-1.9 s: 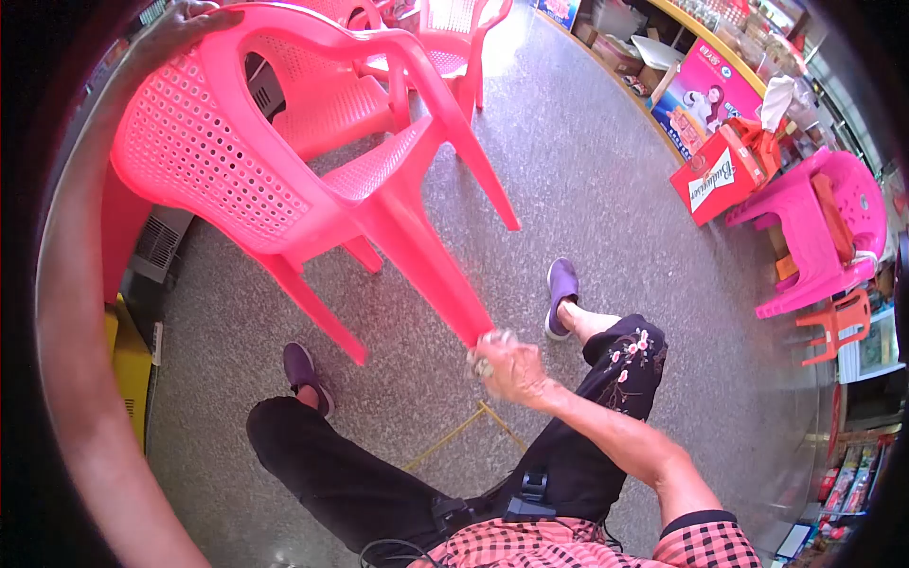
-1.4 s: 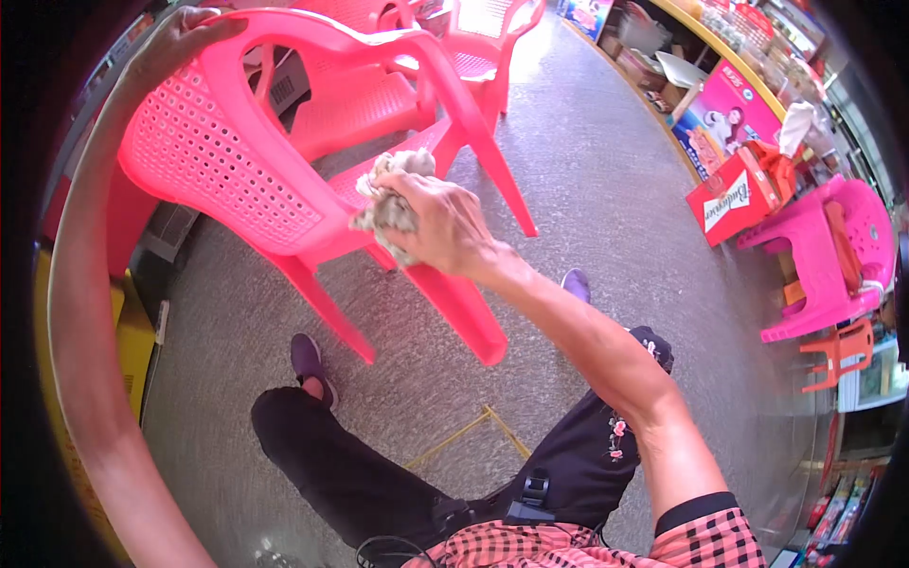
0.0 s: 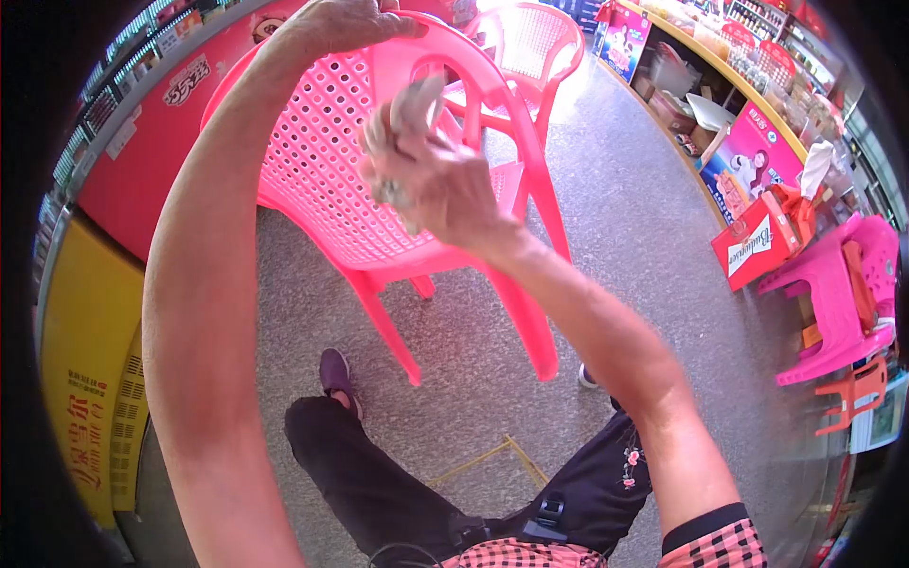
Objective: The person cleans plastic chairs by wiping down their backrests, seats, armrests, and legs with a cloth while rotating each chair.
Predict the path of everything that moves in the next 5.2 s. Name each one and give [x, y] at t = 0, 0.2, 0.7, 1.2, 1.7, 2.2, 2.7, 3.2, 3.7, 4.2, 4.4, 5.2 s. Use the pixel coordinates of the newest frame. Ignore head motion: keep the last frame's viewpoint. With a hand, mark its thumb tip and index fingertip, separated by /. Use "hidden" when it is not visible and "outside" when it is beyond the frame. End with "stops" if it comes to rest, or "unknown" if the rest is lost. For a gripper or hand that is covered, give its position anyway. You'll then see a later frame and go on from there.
pink plastic armchair: [391, 220] [398, 207] [406, 209] [431, 188] [455, 185] [449, 178] [429, 179] [472, 167] [418, 171] [538, 248] [495, 238] [424, 240]
grayish-white cleaning cloth: [402, 142] [461, 251] [484, 238] [507, 221] [536, 80] [527, 276] [549, 72] [372, 92] [440, 282] [485, 372] [504, 379] [497, 332]
left hand: [408, 35]/[370, 30] [396, 31]/[362, 31] [430, 25]/[381, 29] [404, 16]/[373, 28] [369, 10]/[326, 55] [352, 13]/[324, 55] outside/[387, 58] outside/[377, 24] [382, 47]/[381, 61] [487, 102]/[484, 122] [463, 75]/[457, 91] [429, 57]/[414, 78]
right hand: [379, 189]/[372, 147] [444, 281]/[445, 251] [476, 235]/[496, 193] [490, 204]/[500, 185] [519, 62]/[554, 40] [500, 254]/[517, 247] [501, 50]/[536, 36] [321, 142]/[311, 105] [428, 299]/[424, 284] [470, 381]/[479, 358] [481, 390]/[498, 344] [485, 317]/[499, 308]

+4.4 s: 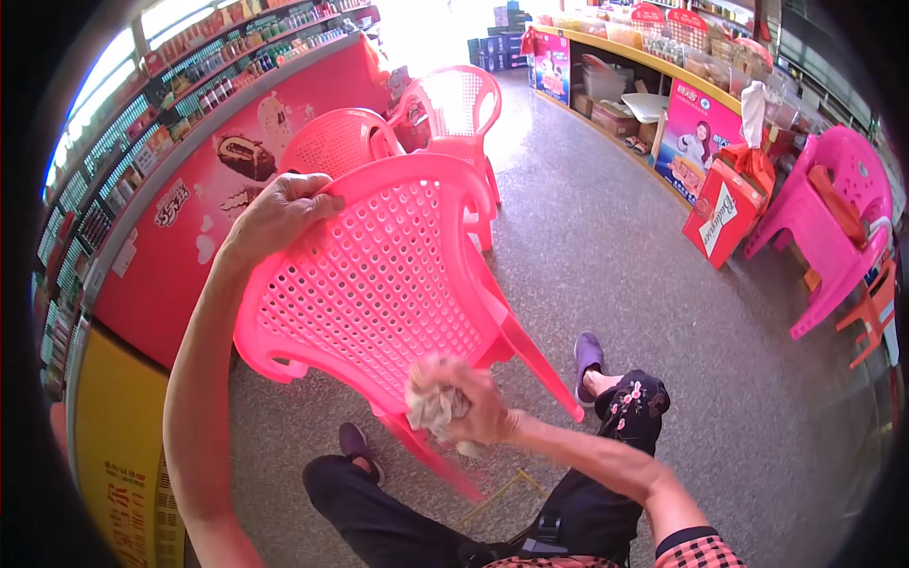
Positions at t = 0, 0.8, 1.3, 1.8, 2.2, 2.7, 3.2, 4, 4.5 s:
pink plastic armchair: [398, 305] [363, 317] [383, 336] [376, 311] [367, 311] [371, 308] [366, 314] [369, 313] [374, 309]
grayish-white cleaning cloth: [438, 406] [446, 374] [329, 318] [447, 401] [476, 355] [406, 420] [410, 424] [476, 353] [371, 401]
left hand: [341, 201]/[344, 211] [328, 186]/[325, 202] [310, 184]/[325, 183] [300, 185]/[316, 175] [303, 169]/[310, 176] [299, 164]/[305, 168] [295, 168]/[310, 175] [295, 178]/[300, 180] [288, 179]/[285, 184]
right hand: [422, 418]/[425, 380] [433, 365]/[444, 355] [316, 361]/[299, 341] [438, 400]/[438, 383] [471, 350]/[473, 340] [403, 424]/[408, 405] [404, 436]/[395, 410] [465, 376]/[469, 344] [373, 410]/[363, 378]

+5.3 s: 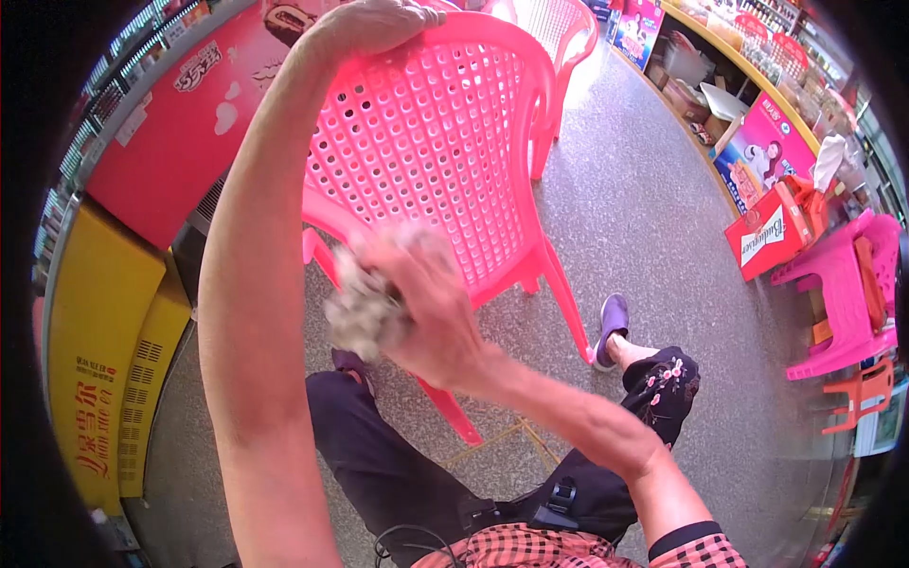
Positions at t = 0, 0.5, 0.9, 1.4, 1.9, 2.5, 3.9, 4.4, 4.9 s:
pink plastic armchair: [440, 199] [426, 209] [411, 220] [377, 241] [403, 203] [452, 281] [488, 228] [504, 245] [456, 243]
grayish-white cleaning cloth: [369, 301] [438, 352] [552, 198] [398, 62] [343, 312] [343, 119] [409, 348] [401, 373] [386, 392]
left hand: [408, 41]/[399, 46] [441, 32]/[420, 36] [321, 45]/[338, 81] [208, 99]/[302, 115] [280, 168]/[305, 174] [324, 78]/[351, 88] [307, 59]/[315, 65] [349, 183]/[370, 189] [311, 229]/[332, 234]
right hand: [360, 309]/[363, 256] [428, 363]/[425, 336] [556, 172]/[572, 159] [332, 74]/[368, 28] [336, 324]/[332, 286] [329, 113]/[363, 64] [393, 391]/[373, 369] [391, 401]/[383, 375] [380, 423]/[375, 384]

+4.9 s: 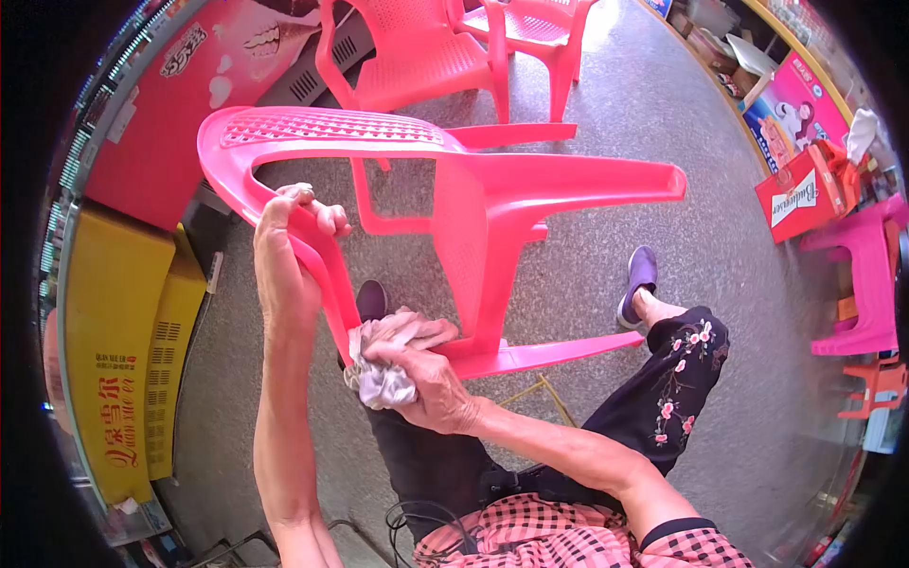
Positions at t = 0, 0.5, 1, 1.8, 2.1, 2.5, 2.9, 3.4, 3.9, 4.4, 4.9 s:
pink plastic armchair: [454, 192] [471, 227] [453, 239] [513, 229] [505, 224] [476, 234] [462, 238] [496, 250] [513, 249] [519, 247] [514, 254]
grayish-white cleaning cloth: [386, 358] [425, 373] [546, 242] [485, 368] [437, 377] [496, 367] [523, 366] [549, 381] [588, 370] [513, 364] [509, 360]
left hand: [289, 192]/[314, 194] [342, 235]/[359, 226] [385, 262]/[401, 247] [354, 248]/[372, 236] [335, 254]/[350, 246] [337, 269]/[344, 258] [339, 280]/[343, 264] [363, 287]/[370, 270] [370, 272]/[382, 254] stops
right hand: [382, 391]/[374, 351] [431, 412]/[405, 386] [554, 279]/[539, 251] [470, 429]/[455, 413] [430, 407]/[411, 379] [506, 392]/[488, 375] [536, 383]/[522, 363] [534, 366]/[540, 351] [579, 363]/[583, 360] [510, 351]/[504, 338] [498, 385]/[502, 380]

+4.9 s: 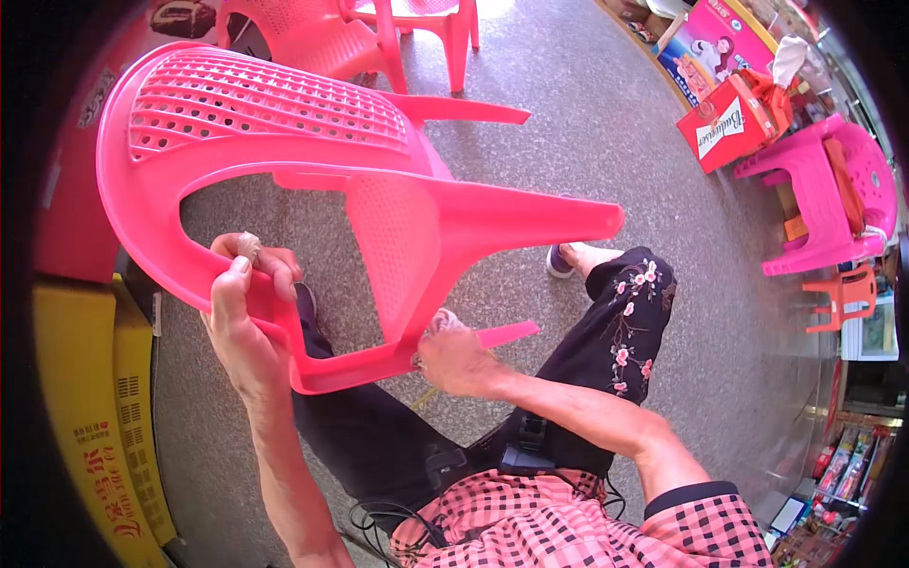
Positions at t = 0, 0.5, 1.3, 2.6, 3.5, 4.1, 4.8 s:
pink plastic armchair: [386, 210] [404, 197] [414, 189] [404, 208] [383, 133] [427, 108] [452, 138]
grayish-white cleaning cloth: [438, 334] [346, 403] [572, 202] [301, 138] [439, 265] [417, 206] [508, 145]
left hand: [241, 265]/[256, 245] [245, 259]/[259, 239] [242, 257]/[249, 241] [272, 271]/[272, 260] [281, 103]/[296, 113] [348, 82]/[361, 94] [258, 131]/[267, 130]
right hand: [431, 362]/[435, 356] [342, 410]/[339, 403] [569, 204]/[568, 180] [284, 174]/[294, 152] [439, 287]/[452, 274] [424, 229]/[432, 218] [513, 166]/[523, 150]

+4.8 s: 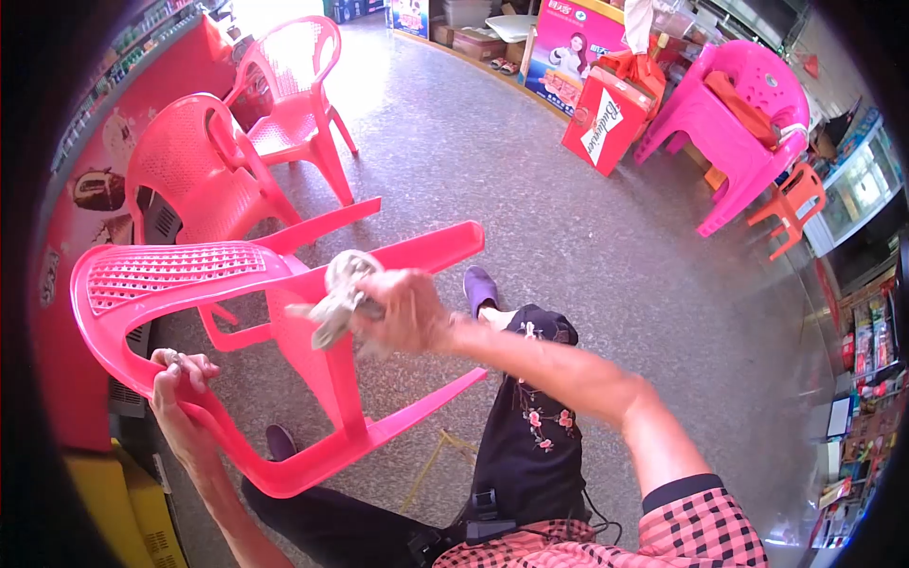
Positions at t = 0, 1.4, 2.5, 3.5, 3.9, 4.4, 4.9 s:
pink plastic armchair: [298, 312] [285, 318] [277, 324] [289, 310] [272, 311] [269, 371] [239, 343]
grayish-white cleaning cloth: [345, 295] [372, 341] hidden [363, 404] [387, 407] [376, 426] [380, 346]
left hand: [171, 363]/[176, 359] [151, 352]/[160, 352] [114, 377]/[120, 361] [162, 347]/[167, 344] [178, 342]/[191, 341] [201, 358]/[209, 361] [289, 239]/[286, 251]
right hand: [354, 312]/[360, 292] [365, 316]/[359, 322] [305, 317]/[299, 330] [330, 378]/[331, 396] [369, 385]/[380, 388] [358, 405]/[371, 410] [391, 328]/[376, 326]

